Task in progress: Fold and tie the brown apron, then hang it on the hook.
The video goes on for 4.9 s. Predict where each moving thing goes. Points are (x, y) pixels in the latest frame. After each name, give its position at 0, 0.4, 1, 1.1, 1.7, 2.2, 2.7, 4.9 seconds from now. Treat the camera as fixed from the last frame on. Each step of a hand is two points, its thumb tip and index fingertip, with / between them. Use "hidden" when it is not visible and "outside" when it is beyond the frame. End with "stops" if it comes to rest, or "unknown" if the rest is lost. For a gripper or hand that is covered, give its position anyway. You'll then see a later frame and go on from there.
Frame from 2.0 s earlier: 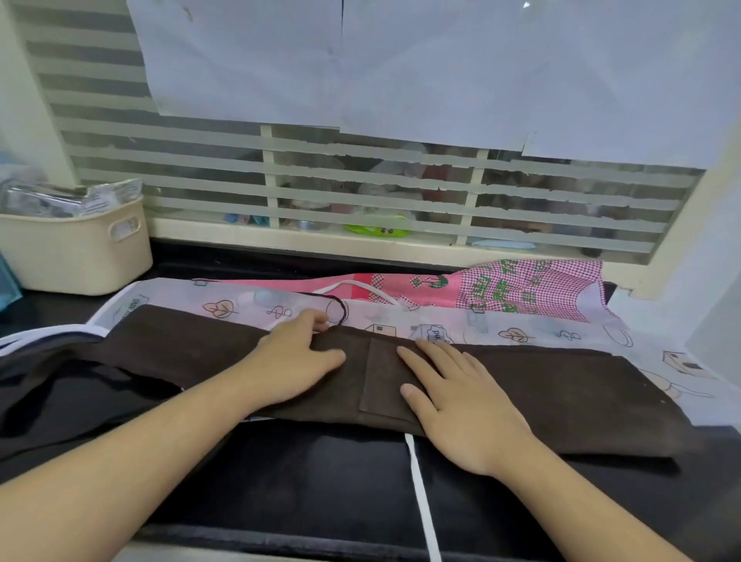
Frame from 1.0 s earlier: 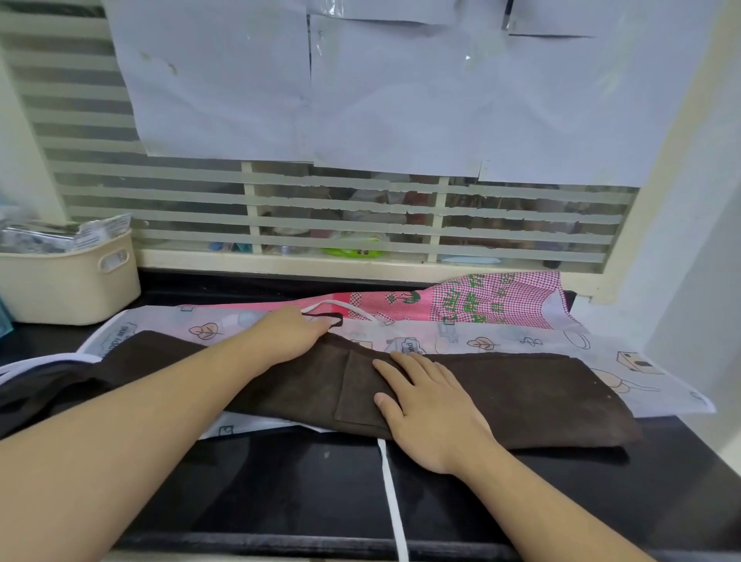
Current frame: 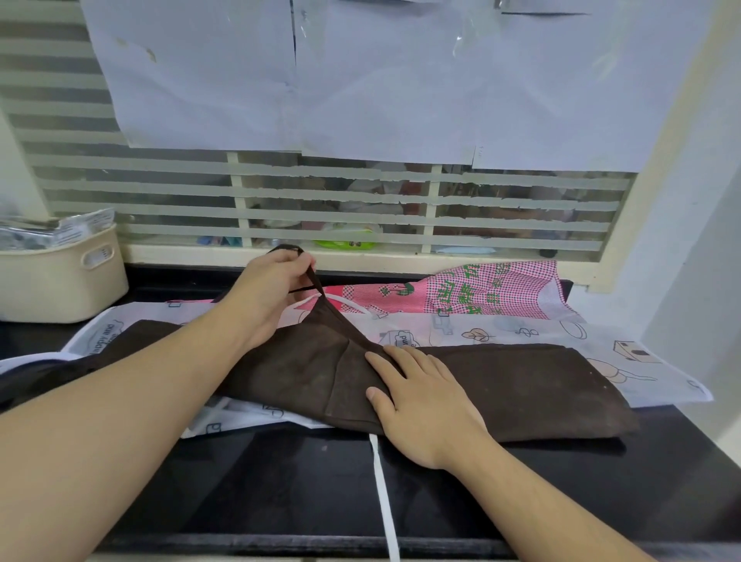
left hand: (308, 259)/(317, 264) (268, 173)/(272, 170) (305, 351)/(292, 341) (297, 351)/(295, 341) (308, 361)/(297, 348) (300, 352)/(296, 338) (314, 352)/(304, 355) (347, 417)/(348, 413)
right hand: (373, 383)/(371, 347) (374, 383)/(372, 348) (373, 383)/(371, 348) (373, 384)/(371, 348) (378, 392)/(372, 352) (379, 390)/(375, 359) stops

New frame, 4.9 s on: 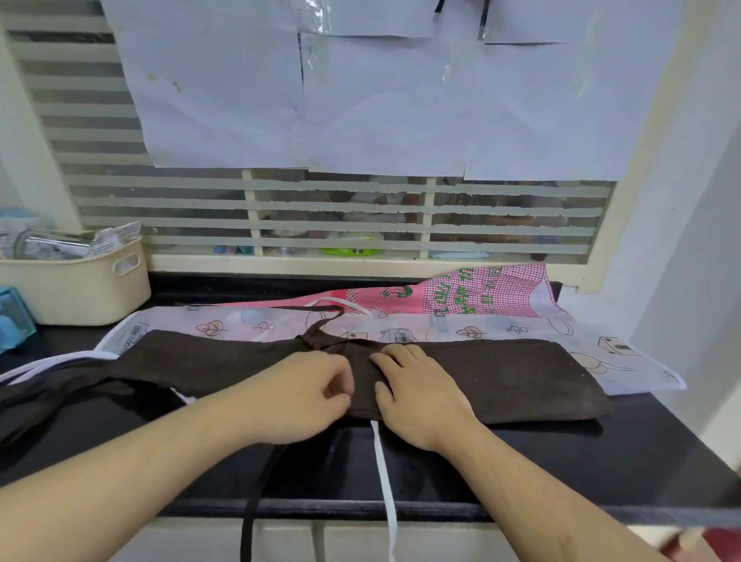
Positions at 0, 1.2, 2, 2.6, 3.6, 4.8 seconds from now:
brown apron: (361, 378) (359, 389) (349, 386) (350, 387) (234, 342) (215, 393)
left hand: (350, 399)/(351, 398) (372, 413)/(326, 357) (370, 411)/(325, 355) (370, 410)/(326, 355) (162, 308)/(218, 313) (87, 408)/(104, 401)
right hand: (378, 380)/(374, 353) (576, 368)/(573, 369) (596, 382)/(580, 387) (618, 399)/(597, 394) (272, 405)/(225, 359) (371, 435)/(344, 406)

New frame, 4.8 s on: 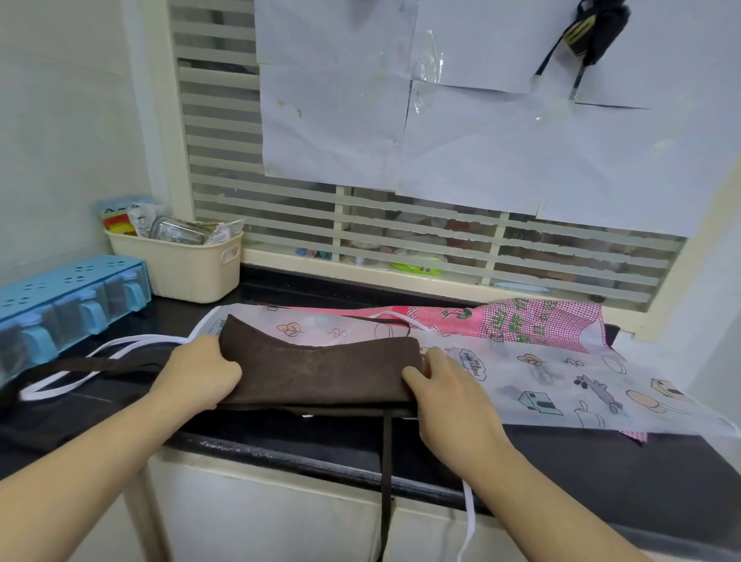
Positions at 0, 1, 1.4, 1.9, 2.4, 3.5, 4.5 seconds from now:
brown apron: (318, 373) (337, 385) (387, 389) (494, 425) (493, 432) (494, 433) (489, 427)
left hand: (218, 368)/(228, 364) (354, 403)/(334, 355) (405, 404)/(397, 359) (520, 458)/(493, 404) (531, 469)/(492, 404) stops
right hand: (446, 433)/(428, 402) (405, 379)/(419, 376) (465, 381)/(457, 377) (606, 429)/(596, 432) (615, 454)/(595, 462) (598, 415)/(600, 417) (554, 451)/(562, 461)

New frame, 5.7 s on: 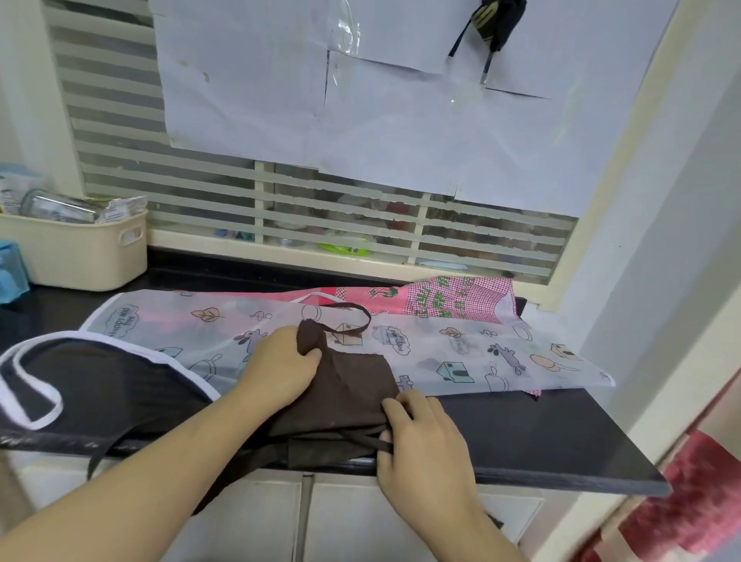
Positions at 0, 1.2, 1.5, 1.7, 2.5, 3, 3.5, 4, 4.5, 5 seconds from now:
brown apron: (336, 400) (341, 410) (354, 402) (358, 402) (357, 403) (362, 406) (353, 396) (342, 379) (360, 380) (352, 377)
left hand: (316, 347)/(313, 346) (328, 377)/(307, 348) (363, 405)/(345, 373) (373, 416)/(344, 367) (356, 408)/(346, 371) (352, 409)/(341, 404) (343, 444)/(339, 403) (311, 354)/(302, 363) (349, 379)/(346, 375) (330, 371)/(312, 343)
right hand: (390, 464)/(386, 435) (374, 423)/(354, 380) (372, 422)/(376, 376) (389, 420)/(415, 423) (402, 412)/(416, 409) (409, 426)/(388, 392) (383, 387)/(390, 402) (377, 359)/(384, 360) (375, 362)/(385, 350) (372, 369)/(389, 356)

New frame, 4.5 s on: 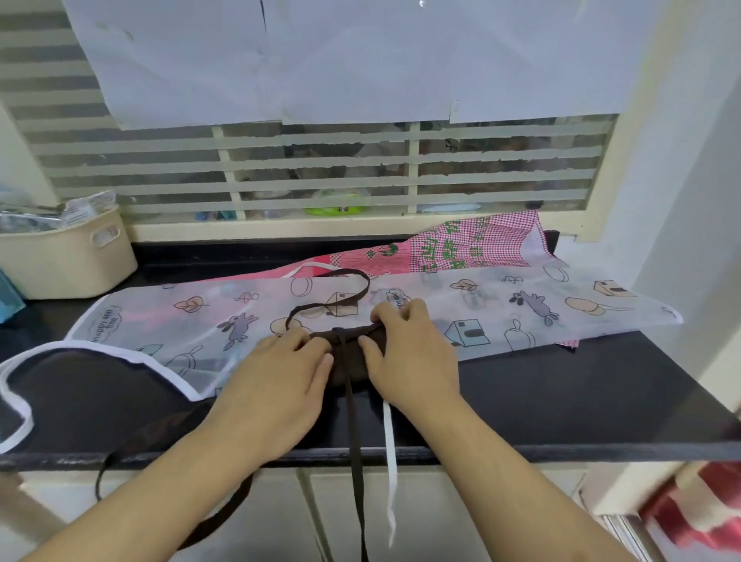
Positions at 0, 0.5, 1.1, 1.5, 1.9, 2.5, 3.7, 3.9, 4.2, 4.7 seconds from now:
brown apron: (347, 357) (342, 354) (335, 349) (356, 433) outside hidden hidden hidden hidden hidden
left hand: (329, 359)/(330, 353) (314, 350)/(296, 320) (331, 388)/(308, 360) (317, 456)/(299, 423) unknown
right hand: (363, 334)/(376, 317) (361, 342)/(385, 324) (400, 347)/(382, 330) (431, 470)/(429, 418) outside unknown

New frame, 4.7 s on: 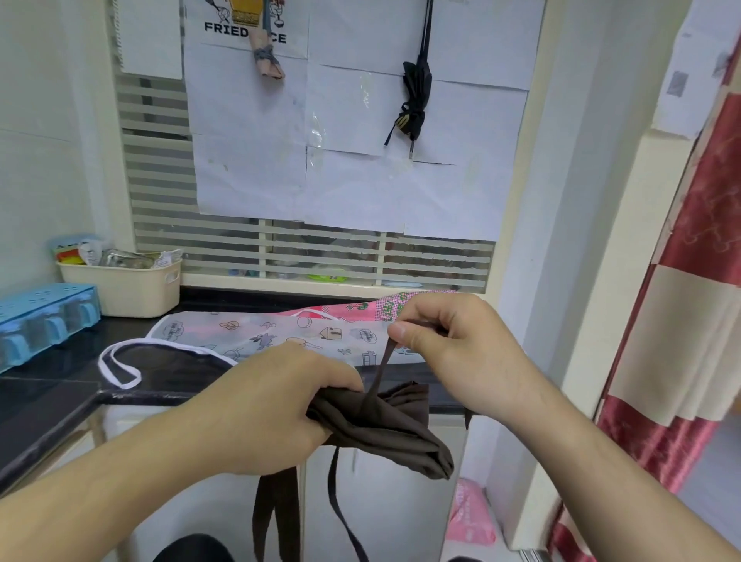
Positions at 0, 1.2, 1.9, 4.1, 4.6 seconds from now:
brown apron: (373, 424) (379, 477) (357, 379) (374, 374) (351, 410)
left hand: (323, 416)/(354, 414) (354, 475)/(360, 450) (339, 405)/(354, 381) (467, 348)/(454, 286) (366, 403)/(363, 420)
right hand: (394, 325)/(405, 349) (390, 380)/(419, 407) (371, 413)/(375, 451) (391, 410)/(386, 429) (383, 428)/(378, 436)

